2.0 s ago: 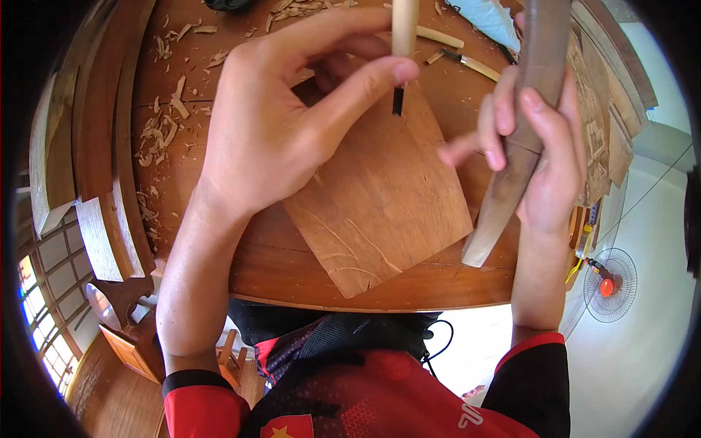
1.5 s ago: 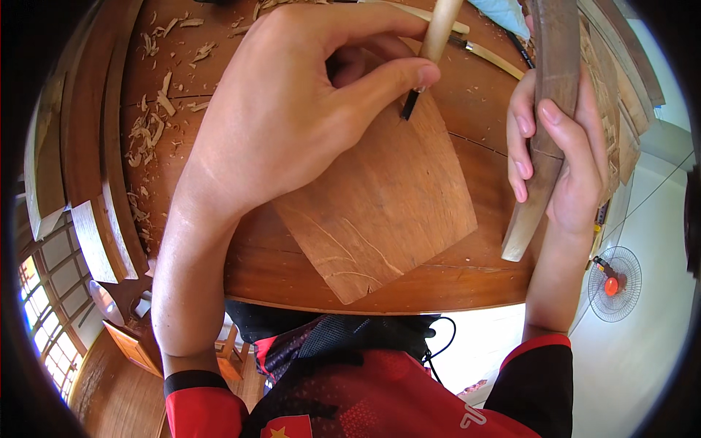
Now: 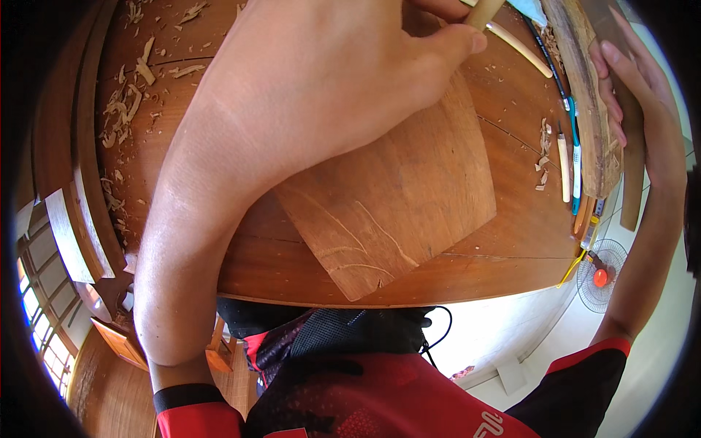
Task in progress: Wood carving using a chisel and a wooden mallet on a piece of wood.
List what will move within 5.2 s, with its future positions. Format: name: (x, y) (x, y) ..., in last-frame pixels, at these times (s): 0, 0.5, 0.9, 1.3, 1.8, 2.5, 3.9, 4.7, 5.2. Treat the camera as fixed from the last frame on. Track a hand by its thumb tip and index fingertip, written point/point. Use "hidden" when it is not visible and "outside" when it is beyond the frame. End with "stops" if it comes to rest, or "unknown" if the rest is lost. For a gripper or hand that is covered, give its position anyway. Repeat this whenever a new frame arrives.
chisel with pale wooden handle: (482, 14) (481, 27) (495, 69) (493, 110) (496, 143) (485, 145) (497, 153) (475, 154) (467, 163)
long dark wooden mallet stick: (625, 93) (618, 101) (616, 135) (609, 159) (579, 227) (587, 218) (578, 223) (577, 213) (588, 231)
carved wooden board: (378, 170) (369, 177) (358, 181) (345, 192) (338, 202) (331, 205) (329, 206) stops
left hand: (485, 39)/(472, 21) (475, 51)/(477, 32) (499, 86)/(483, 68) (453, 113)/(434, 94) (479, 146)/(471, 130) (470, 148)/(466, 146) (462, 161)/(473, 144) (469, 166)/(468, 153) (460, 177)/(461, 162)
right hand: (599, 48)/(593, 19) (594, 54)/(587, 22) (608, 110)/(599, 75) (611, 164)/(604, 121) (575, 232)/(574, 190) (573, 215)/(573, 173) (571, 240)/(575, 184) (567, 225)/(576, 179) (569, 232)/(584, 193)

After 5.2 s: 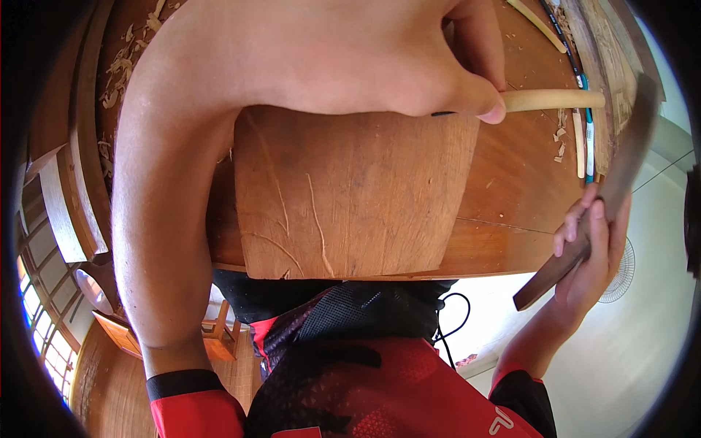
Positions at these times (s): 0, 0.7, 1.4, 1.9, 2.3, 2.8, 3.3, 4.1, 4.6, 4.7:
chisel with pale wooden handle: (521, 101) (515, 107) (523, 101) (510, 100) (512, 103) (512, 111) (508, 116) (502, 123) stops
long dark wooden mallet stick: (609, 203) (571, 204) (608, 208) (580, 202) (593, 216) (558, 227) (589, 240) (587, 232) (592, 231) (580, 228)
carved wooden board: (356, 155) (339, 162) (335, 166) (335, 166) (335, 166) (335, 166) (332, 164) (329, 162) (328, 154) (328, 154)
left hand: (519, 113)/(512, 102) (506, 95)/(493, 91) (501, 110)/(489, 106) (508, 124)/(495, 113) (495, 115)/(480, 108) (500, 129)/(484, 115) unknown
right hand: (592, 203)/(602, 166) (548, 228)/(575, 177) (605, 223)/(608, 188) (566, 226)/(583, 183) (568, 226)/(583, 186) (561, 245)/(579, 207) (562, 248)/(573, 213) (564, 245)/(582, 204) (584, 239)/(592, 204) (571, 244)/(582, 207)

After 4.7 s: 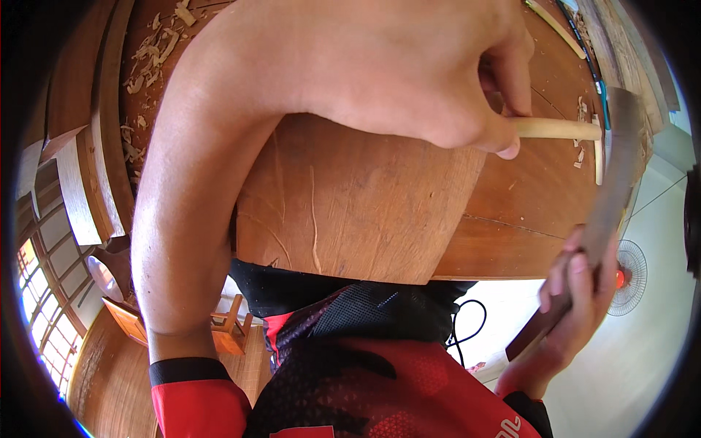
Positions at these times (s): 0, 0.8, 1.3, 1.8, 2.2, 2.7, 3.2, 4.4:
chisel with pale wooden handle: (527, 127) (520, 147) outside outside outside outside outside outside
long dark wooden mallet stick: (598, 235) (583, 224) (589, 198) (544, 97) (547, 95) (537, 81) (533, 99) (559, 103)
carved wooden board: (361, 155) (361, 155) (361, 155) (380, 133) (384, 132) (373, 132) (387, 143) (444, 125)
left hand: (507, 121)/(502, 103) (494, 122)/(497, 106) outside outside outside outside outside outside
right hand: (589, 251)/(600, 216) (581, 252)/(594, 209) (563, 226)/(602, 167) (488, 108)/(534, 20) (479, 110)/(539, 18) (506, 118)/(528, 36) (486, 112)/(519, 23) (539, 79)/(530, 22)

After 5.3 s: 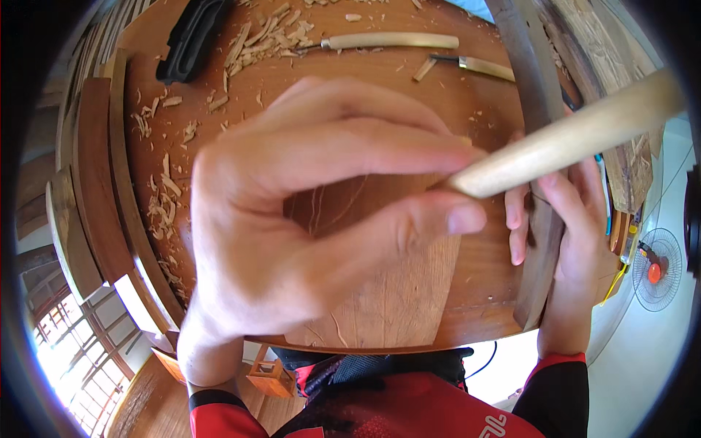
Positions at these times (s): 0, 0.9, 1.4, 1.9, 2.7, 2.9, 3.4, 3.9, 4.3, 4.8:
chisel with pale wooden handle: (509, 166) (348, 32) (329, 59) (524, 171) (523, 186) (514, 181) (507, 180) (500, 200) (497, 215) (499, 216)
long dark wooden mallet stick: (545, 153) (566, 164) (570, 147) (563, 175) (626, 236) (617, 239) (622, 255) (575, 282) (568, 295) (555, 303)
carved wooden board: (367, 241) (367, 241) (367, 241) (367, 241) (367, 241) (367, 241) (358, 288) (352, 299) (352, 298) (348, 288)
left hand: (440, 213)/(440, 155) (340, 85)/(343, 52) (281, 106)/(287, 68) (471, 209)/(482, 166) (480, 208)/(493, 171) (476, 206)/(479, 169) (461, 188)/(473, 161) (479, 209)/(491, 184) (474, 225)/(483, 195) (476, 223)/(478, 198)
right hand: (548, 156)/(532, 102) (584, 143)/(550, 92) (593, 149)/(556, 105) (589, 144)/(545, 100) (638, 248)/(625, 188) (620, 258)/(620, 202) (612, 263)/(611, 213) (588, 301)/(591, 253) (574, 313)/(579, 269) (571, 324)/(578, 279)

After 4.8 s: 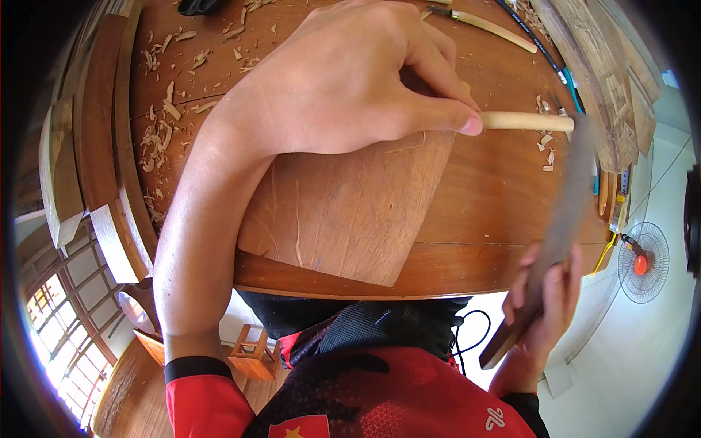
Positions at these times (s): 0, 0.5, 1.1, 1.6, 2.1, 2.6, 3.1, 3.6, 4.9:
chisel with pale wooden handle: (495, 119) (491, 130) (486, 137) (496, 131) (470, 24) (438, 3) outside (473, 16) (480, 70)
long dark wooden mallet stick: (553, 250) (551, 270) (542, 277) (547, 269) (501, 161) (503, 88) (504, 89) (579, 114) (592, 190)
carved wooden board: (350, 178) (349, 182) (343, 185) (346, 180) (340, 164) (353, 139) (350, 142) (353, 150) (340, 155)
left hand: (475, 122)/(474, 108) (468, 131)/(461, 117) (467, 134)/(464, 121) (465, 138)/(467, 115) (437, 57)/(436, 41) (398, 35)/(406, 27) (408, 18)/(416, 8) (456, 46)/(450, 31) (449, 76)/(448, 64)
right hand: (573, 266)/(573, 228) (554, 280)/(554, 243) (540, 290)/(541, 254) (550, 288)/(557, 245) (420, 193)/(534, 81) (430, 100)/outside (426, 101)/outside (554, 100)/(583, 38) (608, 192)/(599, 147)

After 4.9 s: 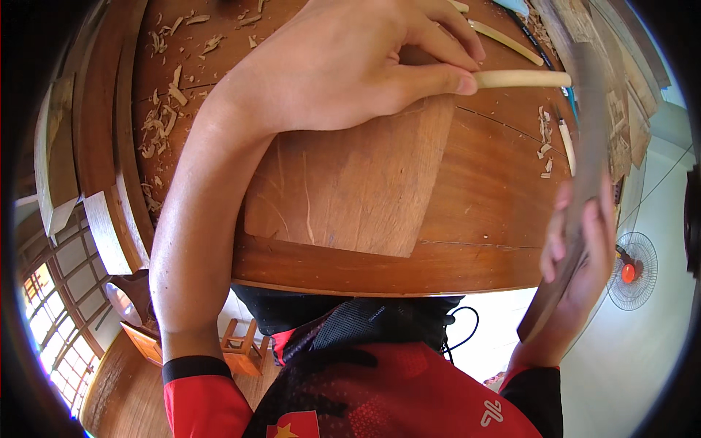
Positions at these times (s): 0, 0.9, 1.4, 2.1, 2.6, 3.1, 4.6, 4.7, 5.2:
chisel with pale wooden handle: (492, 79) (479, 99) (481, 103) (472, 103) (472, 100) (470, 65) (393, 25) (372, 4) (299, 0)
long dark wooden mallet stick: (586, 197) (535, 251) (558, 254) (565, 242) (572, 233) (548, 163) (468, 92) (472, 82) (491, 62)
carved wooden board: (353, 151) (334, 155) (332, 151) (332, 151) (332, 151) (332, 136) (303, 148) (302, 144) (318, 130)
left hand: (464, 83)/(461, 70) (453, 97)/(455, 86) (460, 105)/(463, 93) (444, 103)/(449, 95) (444, 98)/(452, 88) (431, 83)/(425, 67) (349, 75)/(351, 59) (332, 66)/(338, 52) (299, 56)/(315, 38)
right hand: (602, 200)/(594, 157) (558, 251)/(556, 211) (564, 254)/(559, 209) (569, 242)/(568, 191) (573, 232)/(573, 181) (543, 162)/(557, 107) (394, 193)/(485, 27) (401, 186)/(482, 13) (397, 155)/outside

